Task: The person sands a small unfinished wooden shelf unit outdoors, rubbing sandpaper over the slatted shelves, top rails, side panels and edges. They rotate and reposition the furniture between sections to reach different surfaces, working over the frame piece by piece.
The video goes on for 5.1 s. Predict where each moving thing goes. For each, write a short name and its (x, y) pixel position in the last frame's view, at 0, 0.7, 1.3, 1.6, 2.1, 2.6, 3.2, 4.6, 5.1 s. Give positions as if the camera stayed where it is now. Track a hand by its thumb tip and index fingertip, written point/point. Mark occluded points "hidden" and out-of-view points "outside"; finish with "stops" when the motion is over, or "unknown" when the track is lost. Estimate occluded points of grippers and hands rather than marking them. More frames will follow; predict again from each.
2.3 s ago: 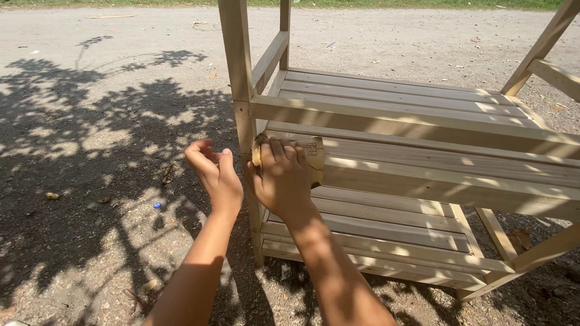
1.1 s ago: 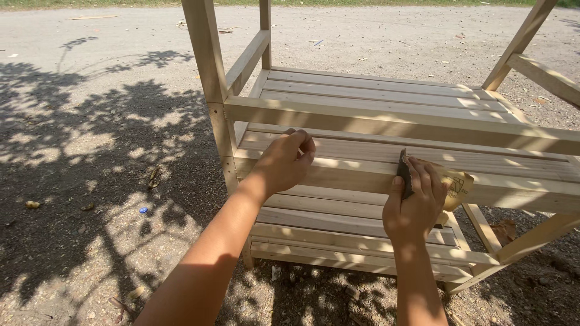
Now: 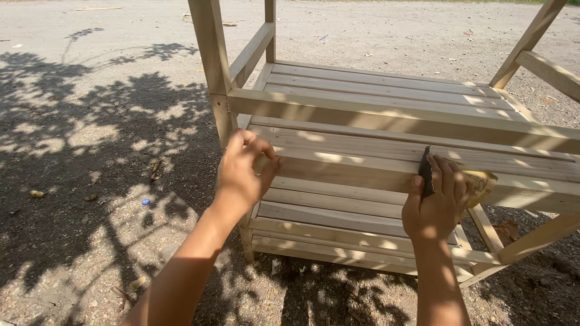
tan and black sandpaper sheet: (457, 181) (398, 167) (269, 158) (280, 162) (262, 154) (299, 151) (373, 182) (345, 188) (347, 200)
left hand: (277, 160)/(261, 156) (222, 131)/(237, 131) (223, 133)/(253, 137) (213, 136)/(248, 132) (213, 139)/(246, 133) (218, 140)/(249, 134) (226, 145)/(247, 141) (247, 166)/(241, 171) (318, 178)/(324, 179)
right hand: (399, 172)/(413, 150) (341, 172)/(360, 151) (265, 181)/(243, 164) (264, 181)/(239, 166) (263, 184)/(237, 168) (284, 181)/(264, 166) (339, 197)/(338, 178) (304, 190)/(315, 169) (339, 216)/(342, 192)

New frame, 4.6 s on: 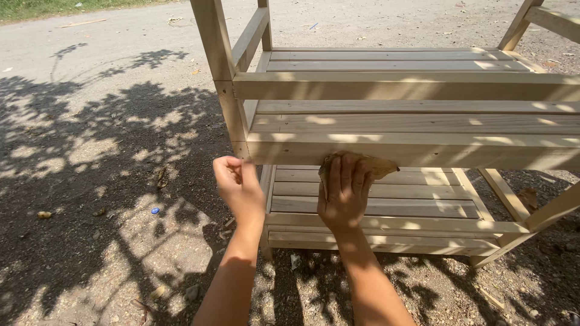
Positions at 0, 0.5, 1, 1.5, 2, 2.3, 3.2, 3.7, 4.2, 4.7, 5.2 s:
tan and black sandpaper sheet: (357, 169) (361, 182) (309, 179) (310, 178) (389, 138) (368, 147) (295, 154) (326, 148) (486, 148) (488, 150) (422, 147)
left hand: (253, 158)/(248, 164) (328, 163)/(333, 164) (284, 172)/(278, 179) (281, 172)/(276, 145) (272, 160)/(268, 139) (266, 156)/(244, 133) (228, 159)/(230, 141) (237, 158)/(231, 143) (309, 174)/(292, 134) (368, 151)/(373, 104) (364, 130)/(366, 78)
right hand: (315, 177)/(324, 153) (354, 199)/(355, 174) (322, 171)/(313, 163) (329, 165)/(317, 151) (408, 158)/(404, 131) (335, 166)/(353, 131) (268, 178)/(266, 147) (278, 165)/(286, 133) (420, 165)/(448, 136) (445, 146)/(494, 127) (414, 165)/(416, 139)

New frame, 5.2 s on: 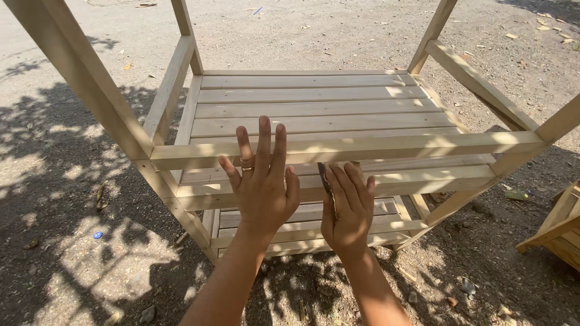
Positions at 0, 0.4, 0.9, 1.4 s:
tan and black sandpaper sheet: (333, 179) (330, 186) (457, 104) hidden
left hand: (285, 168)/(281, 127) (286, 175)/(288, 123) (288, 132)/(286, 38) unknown
right hand: (328, 194)/(329, 174) (334, 187)/(346, 185) (486, 71)/(493, 83) unknown

